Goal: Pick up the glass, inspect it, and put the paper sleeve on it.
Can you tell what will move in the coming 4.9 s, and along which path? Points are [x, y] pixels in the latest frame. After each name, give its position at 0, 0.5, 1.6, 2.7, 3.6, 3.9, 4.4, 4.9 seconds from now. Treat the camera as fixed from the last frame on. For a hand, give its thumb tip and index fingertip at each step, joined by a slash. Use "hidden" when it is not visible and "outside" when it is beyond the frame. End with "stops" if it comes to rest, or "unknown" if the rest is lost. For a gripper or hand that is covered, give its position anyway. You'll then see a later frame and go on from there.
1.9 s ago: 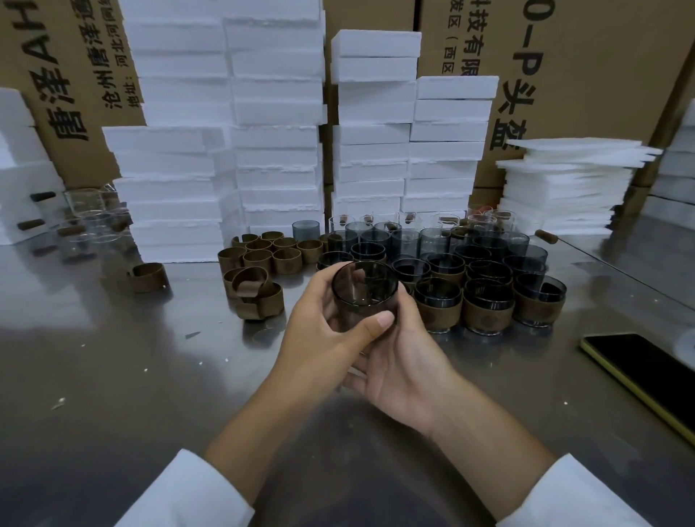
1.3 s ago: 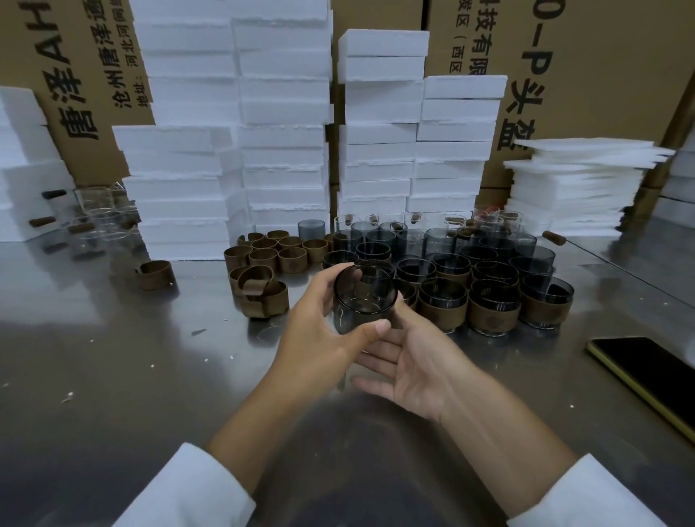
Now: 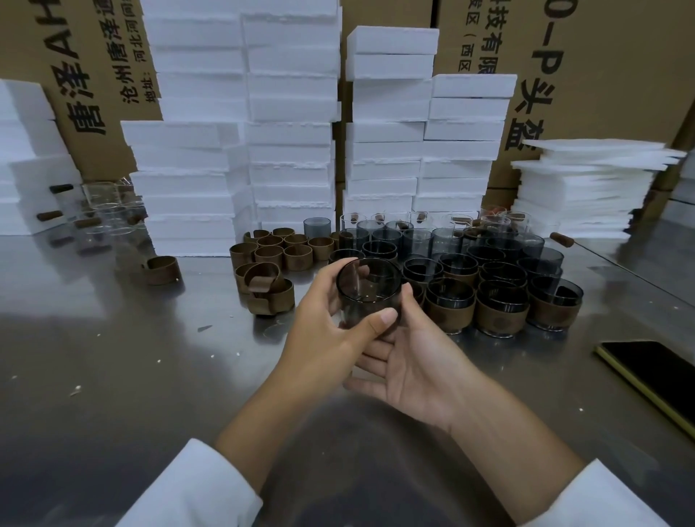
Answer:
smoky gray glass cup: [369, 293] [372, 301] [366, 295] [381, 303] [378, 288] [380, 296] [377, 288] [377, 297]
left hand: [390, 315]/[368, 264] [395, 311]/[373, 270] [354, 267]/[385, 276] [369, 296]/[378, 291] [349, 280]/[364, 278] [373, 290]/[380, 283] [360, 283]/[387, 287] [374, 297]/[375, 283]
right hand: [399, 282]/[337, 317] [396, 284]/[365, 304] [387, 284]/[354, 284] [385, 286]/[367, 288] [396, 277]/[389, 263] [375, 284]/[366, 285] [407, 274]/[381, 269] [385, 292]/[387, 270]

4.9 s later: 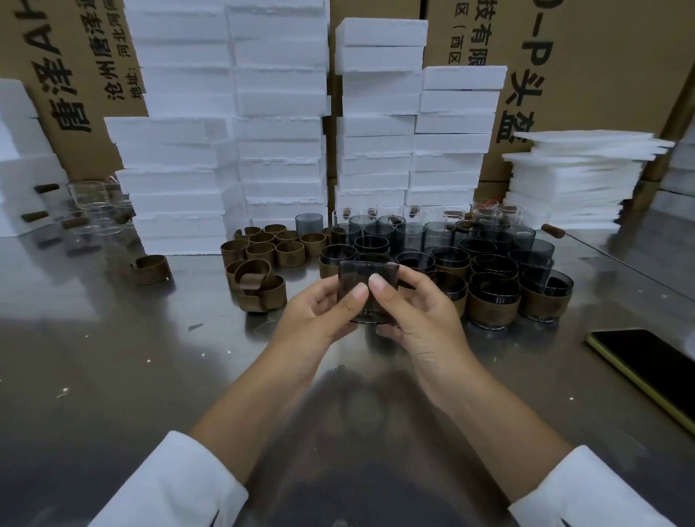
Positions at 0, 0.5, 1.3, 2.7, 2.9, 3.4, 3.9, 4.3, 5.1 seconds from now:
smoky gray glass cup: [367, 291] [364, 283] [361, 280] [345, 281] [351, 284] [372, 284] [367, 297] [367, 307] [376, 298]
brown paper sleeve: [151, 269] [151, 269] [151, 269] [169, 267] [205, 233] [351, 275] [357, 278] [356, 287] [376, 284]
left hand: [363, 291]/[366, 277] [351, 262]/[365, 247] [353, 279]/[362, 284] [179, 264]/[170, 270] [235, 226]/[226, 243] [342, 249]/[368, 257] [370, 261]/[347, 229] [384, 277]/[357, 243] [369, 279]/[360, 249]
right hand: [374, 285]/[377, 264] [385, 267]/[372, 256] [357, 300]/[356, 277] [358, 295]/[335, 300] [358, 296]/[340, 300] [366, 287]/[364, 290] [370, 281]/[352, 291] [379, 273]/[356, 261] [374, 284]/[370, 272]

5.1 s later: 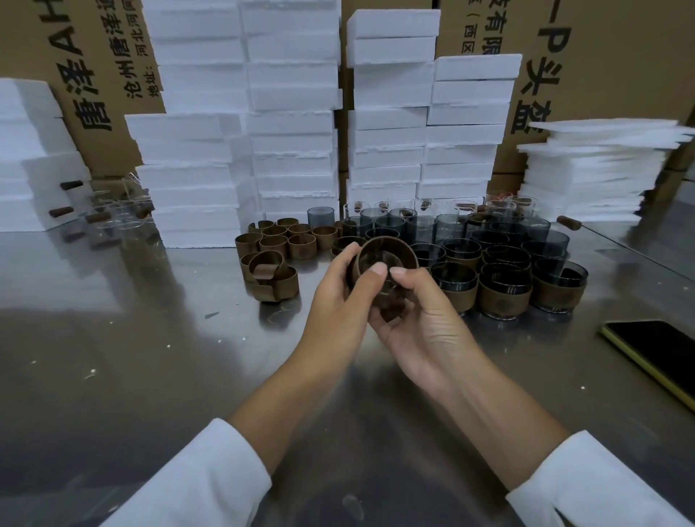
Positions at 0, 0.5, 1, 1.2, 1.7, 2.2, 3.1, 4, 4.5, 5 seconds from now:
smoky gray glass cup: [386, 285] [387, 284] [385, 278] [383, 271] [387, 275] [393, 276] [380, 284] [354, 295] [354, 278] [354, 278]
brown paper sleeve: [384, 267] [388, 268] [385, 269] [383, 264] [387, 277] [389, 279] [380, 284] [353, 305] [354, 290] [354, 290]
left hand: [379, 267]/[370, 238] [374, 267]/[387, 258] [363, 260]/[378, 261] [368, 260]/[359, 249] [371, 282]/[376, 261] [370, 282]/[371, 257] [356, 282]/[362, 261] [333, 281]/[335, 270] [332, 280]/[339, 271] [331, 279]/[341, 273]
right hand: [384, 271]/[380, 259] [396, 259]/[382, 246] [401, 254]/[381, 247] [417, 245]/[370, 260] [404, 253]/[381, 264] [406, 257]/[378, 260] [370, 282]/[402, 259] [353, 297]/[342, 270] [356, 250]/[359, 233] [410, 231]/[391, 217]

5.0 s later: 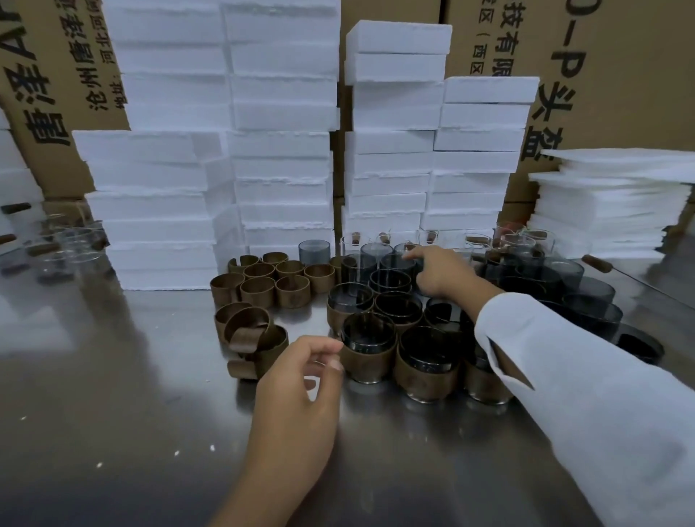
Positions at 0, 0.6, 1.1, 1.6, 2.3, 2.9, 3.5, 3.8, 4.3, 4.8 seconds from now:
smoky gray glass cup: [407, 264] [403, 254] [404, 339] [399, 410] [438, 398] [437, 405] [430, 435] [446, 409] [440, 411] [421, 434]
left hand: [335, 356]/[351, 351] [331, 361]/[347, 357] [330, 341]/[344, 325] [394, 409]/[376, 343] [438, 421]/[446, 362] [400, 401]/[421, 347] [425, 418]/[455, 363] [414, 410]/[443, 366] [383, 373]/[412, 346] [405, 392]/[440, 354]
right hand: [423, 275]/[399, 256] [402, 253]/[407, 246] [389, 352]/[406, 325] [355, 443]/[396, 345] [394, 412]/[419, 345] [381, 417]/[432, 367] [368, 461]/[404, 379] [380, 414]/[431, 370] [383, 420]/[432, 369] [361, 461]/[398, 382]

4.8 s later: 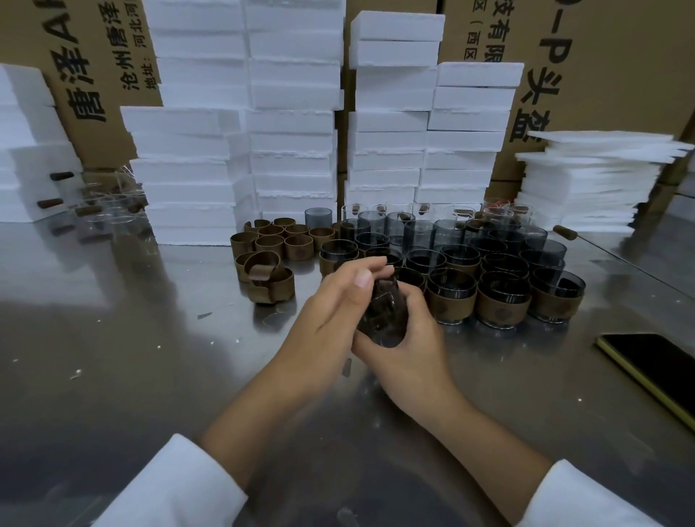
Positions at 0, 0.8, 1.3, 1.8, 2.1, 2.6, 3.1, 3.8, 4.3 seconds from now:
smoky gray glass cup: [379, 312] [404, 301] [359, 298] [376, 305] [378, 304] [370, 298] [373, 304] [369, 297] [369, 302]
left hand: [364, 271]/[393, 259] [379, 293]/[383, 263] [375, 300]/[352, 257] [394, 334]/[374, 268] [397, 329]/[378, 267] [386, 321]/[370, 259] [390, 337]/[371, 265] [385, 322]/[368, 259] [392, 322]/[368, 263]
right hand: [339, 329]/[367, 284] [365, 303]/[400, 281] [331, 352]/[383, 268] [400, 304]/[376, 310] [397, 301]/[370, 297] [400, 287]/[340, 312] [391, 303]/[371, 312] [395, 287]/[347, 315] [392, 293]/[368, 307]

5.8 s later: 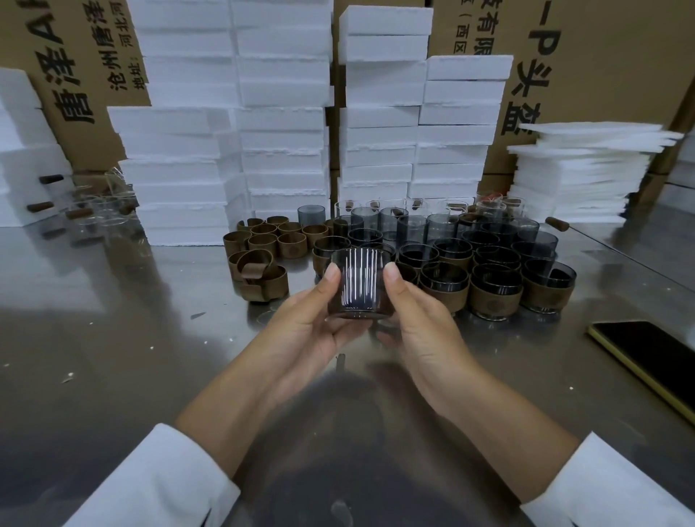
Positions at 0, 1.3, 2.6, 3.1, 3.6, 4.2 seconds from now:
left hand: [344, 260]/[376, 269] [348, 263]/[383, 269] [350, 283]/[363, 279] [353, 275]/[371, 284] [325, 261]/[362, 273] [348, 276]/[358, 281]
right hand: [386, 271]/[353, 278] [393, 264]/[351, 263] [380, 280]/[367, 269] [393, 273]/[374, 265] [355, 306]/[368, 262] [363, 297]/[372, 271]

